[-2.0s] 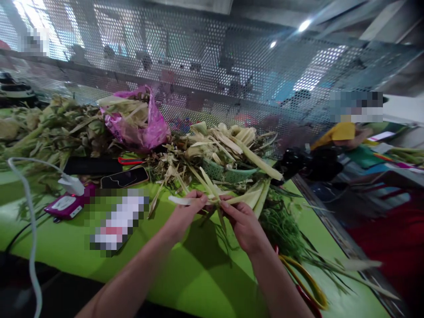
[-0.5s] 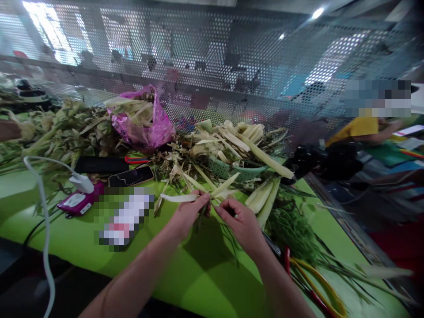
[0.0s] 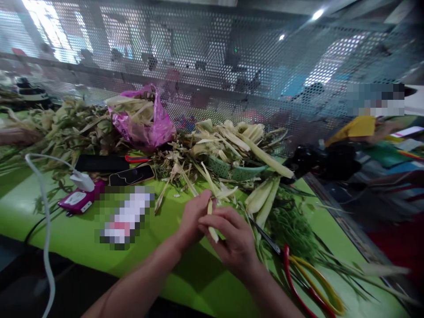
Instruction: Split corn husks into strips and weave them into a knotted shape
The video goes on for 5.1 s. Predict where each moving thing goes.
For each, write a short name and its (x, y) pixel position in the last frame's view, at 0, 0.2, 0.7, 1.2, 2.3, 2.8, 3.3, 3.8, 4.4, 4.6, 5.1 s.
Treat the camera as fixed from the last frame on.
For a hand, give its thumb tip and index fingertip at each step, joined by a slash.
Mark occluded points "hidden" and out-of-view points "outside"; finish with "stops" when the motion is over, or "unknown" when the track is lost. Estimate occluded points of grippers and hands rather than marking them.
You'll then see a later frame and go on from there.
knotted corn husk strips: (213, 202) (211, 197) (213, 197) (215, 200) (213, 198) (220, 202) (223, 203) (219, 201) stops
left hand: (216, 202)/(209, 209) (211, 196)/(208, 202) (213, 196)/(212, 200) (219, 200)/(217, 204) (216, 201)/(214, 204) (226, 213)/(224, 214) (224, 211)/(226, 210) (217, 211)/(218, 213) (221, 212)/(217, 213) (219, 213)/(215, 213) (217, 213)/(213, 214)
right hand: (207, 228)/(199, 222) (225, 208)/(225, 202) (222, 203)/(222, 201) (221, 206)/(219, 202) (222, 207)/(219, 203) (223, 201)/(229, 201) (234, 197)/(234, 192) (229, 203)/(232, 199) (225, 203)/(223, 207) (226, 203)/(224, 208) (227, 204)/(226, 208)

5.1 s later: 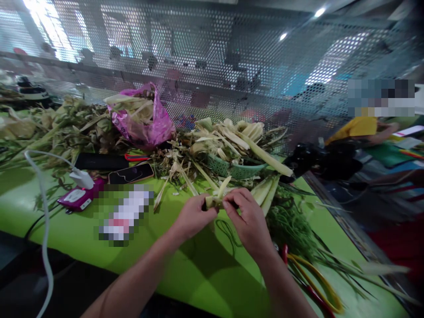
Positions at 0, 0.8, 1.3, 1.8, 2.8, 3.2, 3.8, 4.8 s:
knotted corn husk strips: (217, 201) (215, 205) (218, 200) (212, 198) (209, 192) (201, 189) (211, 195) (223, 200)
left hand: (215, 211)/(212, 212) (216, 215)/(213, 216) (219, 211)/(217, 212) (218, 216)/(216, 212) (211, 192)/(211, 190) (203, 183)/(202, 187) (207, 185)/(208, 198) (225, 206)/(216, 218)
right hand: (225, 202)/(225, 206) (221, 207)/(217, 208) (231, 200)/(227, 192) (217, 209)/(208, 206) (208, 207)/(207, 209) (203, 223)/(202, 224) (221, 197)/(220, 203) (234, 192)/(233, 194)

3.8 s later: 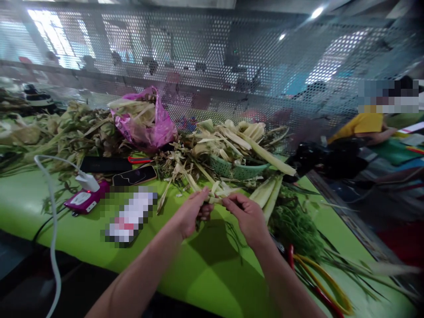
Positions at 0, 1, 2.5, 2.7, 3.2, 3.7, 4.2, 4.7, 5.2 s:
knotted corn husk strips: (214, 196) (227, 201) (216, 196) (217, 195) (215, 192) (219, 192) stops
left hand: (210, 186)/(212, 199) (228, 206)/(220, 218) (216, 193)/(223, 196) (215, 193)/(221, 198) (212, 189)/(218, 185) (217, 192)/(222, 190) (211, 191)/(216, 194) (223, 200)/(222, 202) (219, 196)/(218, 200)
right hand: (224, 198)/(224, 203) (237, 193)/(236, 195) (225, 199)/(225, 203) (227, 197)/(229, 204) (231, 196)/(238, 187) (219, 202)/(221, 207) (220, 204)/(219, 206) (223, 204)/(219, 205) (224, 203)/(222, 205)

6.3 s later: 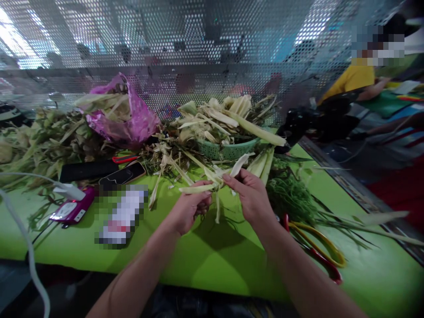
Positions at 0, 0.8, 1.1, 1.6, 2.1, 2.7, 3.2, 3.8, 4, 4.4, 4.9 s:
knotted corn husk strips: (217, 184) (215, 186) (214, 184) (215, 181) (218, 188) (209, 179) stops
left hand: (214, 192)/(214, 187) (218, 189)/(210, 205) (219, 190)/(218, 196) (189, 170)/(202, 178) (187, 178)/(215, 187) (207, 183)/(209, 182) (207, 183)/(205, 189) (204, 180)/(203, 182) (204, 181)/(203, 181) (204, 181)/(203, 184) (206, 181)/(206, 180)
right hand: (225, 175)/(226, 177) (217, 181)/(222, 182) (217, 180)/(220, 184) (220, 178)/(220, 180) (222, 180)/(222, 182) (213, 186)/(218, 186) (213, 183)/(219, 188) (210, 187)/(214, 186) (207, 189)/(210, 194) (204, 194)/(208, 201) (212, 183)/(212, 179)

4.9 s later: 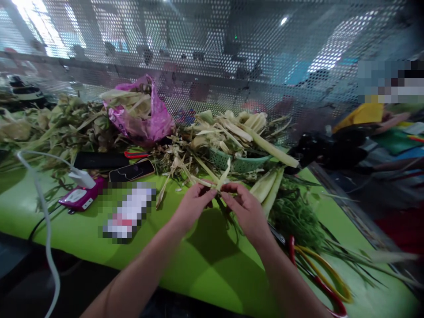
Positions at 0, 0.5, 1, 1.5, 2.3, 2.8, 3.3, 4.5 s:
knotted corn husk strips: (218, 188) (224, 191) (223, 190) (221, 192) (229, 200) (225, 193) (218, 188) (212, 189)
left hand: (219, 190)/(218, 189) (227, 201)/(229, 202) (225, 194)/(225, 196) (225, 197)/(229, 194) (233, 213)/(232, 217) (228, 199)/(228, 204) (220, 192)/(220, 196) (218, 189)/(214, 195)
right hand: (224, 192)/(223, 188) (228, 193)/(229, 196) (232, 190)/(232, 192) (224, 195)/(228, 192) (227, 194)/(231, 194) (230, 193)/(229, 193) (228, 190)/(227, 193) (218, 199)/(219, 204)

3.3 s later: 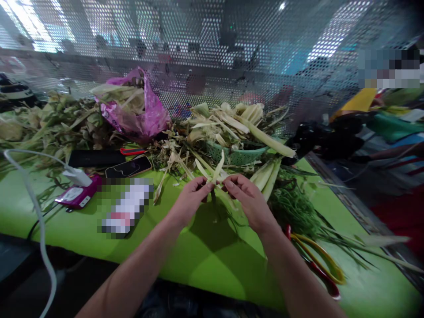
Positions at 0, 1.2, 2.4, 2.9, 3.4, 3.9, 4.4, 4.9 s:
knotted corn husk strips: (215, 181) (209, 182) (221, 188) (221, 192) (218, 187) (216, 184) (209, 186) (205, 182)
left hand: (216, 185)/(216, 189) (214, 182)/(210, 188) (226, 200)/(230, 199) (226, 207)/(228, 210) (218, 187)/(220, 197) (217, 185)/(216, 196) (209, 180)/(208, 189) (205, 177)/(209, 178)
right hand: (224, 183)/(223, 185) (214, 192)/(215, 197) (225, 186)/(227, 189) (219, 190)/(222, 191) (226, 184)/(224, 181) (225, 182)/(224, 184) (216, 189)/(222, 197) (209, 194)/(211, 194)

